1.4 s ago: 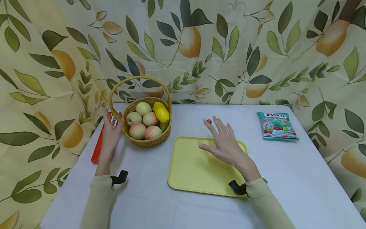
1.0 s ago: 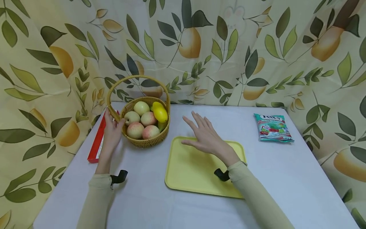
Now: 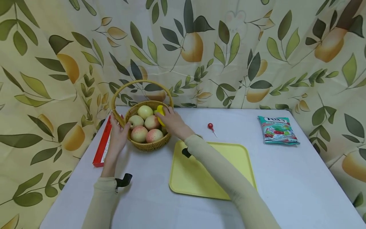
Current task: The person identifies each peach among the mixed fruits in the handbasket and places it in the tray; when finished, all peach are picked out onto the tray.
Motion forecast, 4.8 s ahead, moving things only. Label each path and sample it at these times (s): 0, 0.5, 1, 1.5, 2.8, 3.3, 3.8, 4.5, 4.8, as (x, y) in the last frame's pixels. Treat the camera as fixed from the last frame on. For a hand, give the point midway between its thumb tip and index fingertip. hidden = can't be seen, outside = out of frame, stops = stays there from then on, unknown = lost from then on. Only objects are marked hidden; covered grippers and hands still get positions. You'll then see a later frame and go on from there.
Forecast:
pink and cream peach: (154, 136) (154, 136) (154, 136) (153, 135) (188, 138) (191, 145) (191, 147) stops
right hand: (166, 120) (163, 121) (160, 131) (156, 137) (189, 139) (193, 146) stops

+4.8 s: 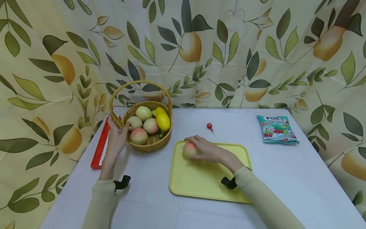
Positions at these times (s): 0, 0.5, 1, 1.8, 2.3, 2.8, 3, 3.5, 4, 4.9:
pink and cream peach: (151, 126) (151, 126) (150, 125) (149, 126) (149, 126) (150, 128) (165, 134) (225, 141) (237, 154) (233, 154)
right hand: (193, 149) (171, 139) (149, 124) (152, 126) (151, 126) (154, 129) (169, 134) (226, 142) (240, 153) (236, 153)

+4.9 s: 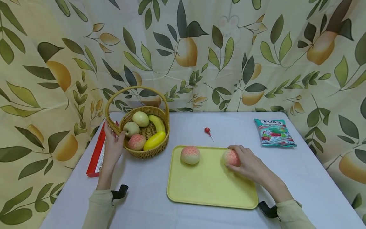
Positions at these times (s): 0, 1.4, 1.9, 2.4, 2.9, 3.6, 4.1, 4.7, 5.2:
pink and cream peach: (137, 142) (137, 142) (137, 142) (137, 142) (136, 142) (137, 141) (145, 140) (171, 155) (190, 164)
right hand: (234, 156) (231, 153) (208, 150) (152, 150) (131, 141) (139, 144) (147, 142) (174, 156) (193, 166)

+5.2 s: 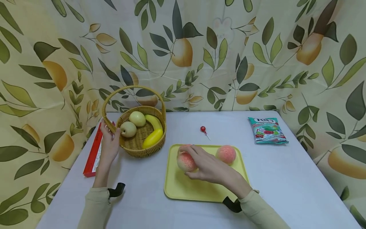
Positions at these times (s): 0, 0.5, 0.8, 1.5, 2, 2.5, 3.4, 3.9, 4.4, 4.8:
pink and cream peach: (186, 162) (187, 177) stops
pink and cream peach: (128, 129) (128, 129) (128, 129) (128, 129) (128, 129) (128, 129) (128, 129) (128, 132) (136, 135) (179, 146)
right hand: (189, 163) (190, 177) (189, 176) (188, 175) (187, 175) (182, 167) (129, 137) (132, 138) (140, 138) (180, 148)

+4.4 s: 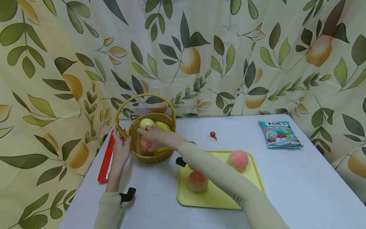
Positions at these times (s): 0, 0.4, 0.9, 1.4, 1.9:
pink and cream peach: (147, 141) (190, 151) (243, 172) (244, 181) (243, 181)
right hand: (151, 144) (190, 153) (241, 170) (244, 180) (242, 179)

